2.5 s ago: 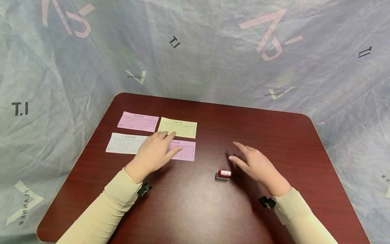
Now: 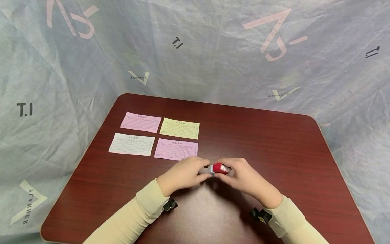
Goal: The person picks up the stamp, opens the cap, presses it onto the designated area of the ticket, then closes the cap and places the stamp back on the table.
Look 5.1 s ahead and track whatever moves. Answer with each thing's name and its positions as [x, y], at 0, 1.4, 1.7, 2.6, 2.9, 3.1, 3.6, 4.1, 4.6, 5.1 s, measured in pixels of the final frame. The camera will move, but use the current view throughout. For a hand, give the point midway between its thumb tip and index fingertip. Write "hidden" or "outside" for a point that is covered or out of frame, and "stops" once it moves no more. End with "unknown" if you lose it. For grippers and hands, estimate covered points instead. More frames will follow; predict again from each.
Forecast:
red and grey stamp: [219, 168] [218, 163] [218, 162] [220, 162] [220, 162] [220, 162] [222, 162] [224, 158] stops
small white stamp cap: [210, 169] [207, 163] [207, 163] [209, 162] [207, 162] [208, 162] [209, 168] [208, 174] [208, 181] [207, 185]
left hand: [209, 174] [210, 170] [210, 169] [211, 167] [212, 165] [212, 166] [210, 171] [209, 176] [209, 184] [207, 188]
right hand: [215, 172] [215, 167] [215, 166] [217, 165] [216, 166] [216, 166] [219, 166] [223, 162] stops

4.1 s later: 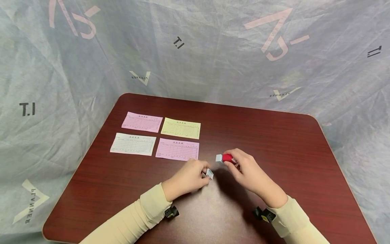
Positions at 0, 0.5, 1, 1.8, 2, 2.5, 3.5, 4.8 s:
small white stamp cap: [210, 174] [210, 181] [208, 185] stops
pink paper ticket: [177, 150] [177, 150] [177, 150] [177, 150] [177, 150] [177, 150] [179, 149] [189, 155]
left hand: [210, 176] [210, 183] [208, 188] [207, 188] [208, 183] [193, 166] [178, 165] [185, 168]

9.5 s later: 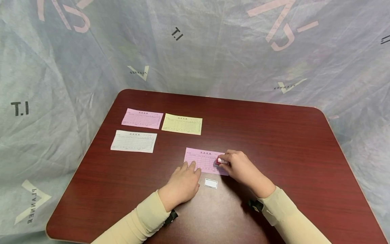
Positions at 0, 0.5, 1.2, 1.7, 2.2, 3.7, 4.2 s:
red and grey stamp: [219, 162] [219, 162] [219, 162] [219, 161] [220, 162] [239, 165] [241, 170]
pink paper ticket: [206, 161] [206, 161] [206, 161] [206, 161] [206, 161] [214, 157] [221, 153]
left hand: [199, 178] [199, 178] [199, 178] [199, 178] [200, 178] [205, 172] [212, 167]
right hand: [219, 163] [219, 163] [219, 163] [219, 162] [220, 162] [239, 166] [243, 171]

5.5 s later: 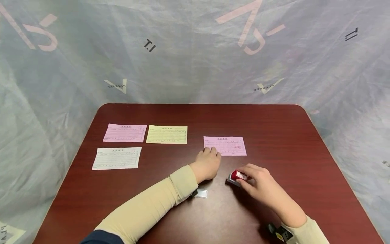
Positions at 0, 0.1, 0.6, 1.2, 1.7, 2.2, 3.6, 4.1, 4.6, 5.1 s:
red and grey stamp: [236, 177] [237, 177] [238, 176] [239, 176] [239, 175] [234, 171] [222, 175] [223, 175] stops
pink paper ticket: [225, 146] [226, 145] [226, 140] stops
left hand: [217, 161] [218, 160] [219, 156] [219, 152] [220, 150] [216, 162] [198, 181] [186, 167] [177, 159] [167, 149]
right hand: [237, 177] [238, 177] [239, 176] [240, 176] [240, 176] [236, 171] [223, 176] stops

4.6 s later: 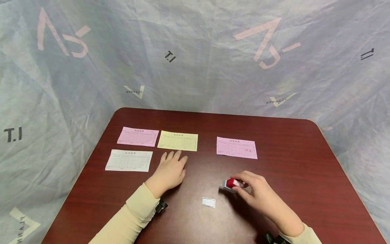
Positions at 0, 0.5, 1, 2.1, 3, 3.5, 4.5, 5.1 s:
red and grey stamp: [232, 183] [234, 183] [235, 184] [234, 183] [233, 183] [233, 182] [225, 181] [218, 177]
yellow paper ticket: [178, 141] [178, 141] [178, 141] [183, 149] [188, 157] [189, 160] [196, 171] [199, 175]
left hand: [186, 164] [177, 154] [174, 151] [177, 160] [183, 171] [183, 174] [189, 186] [192, 191]
right hand: [233, 184] [234, 185] [235, 185] [234, 183] [234, 183] [234, 181] [226, 182] [217, 178]

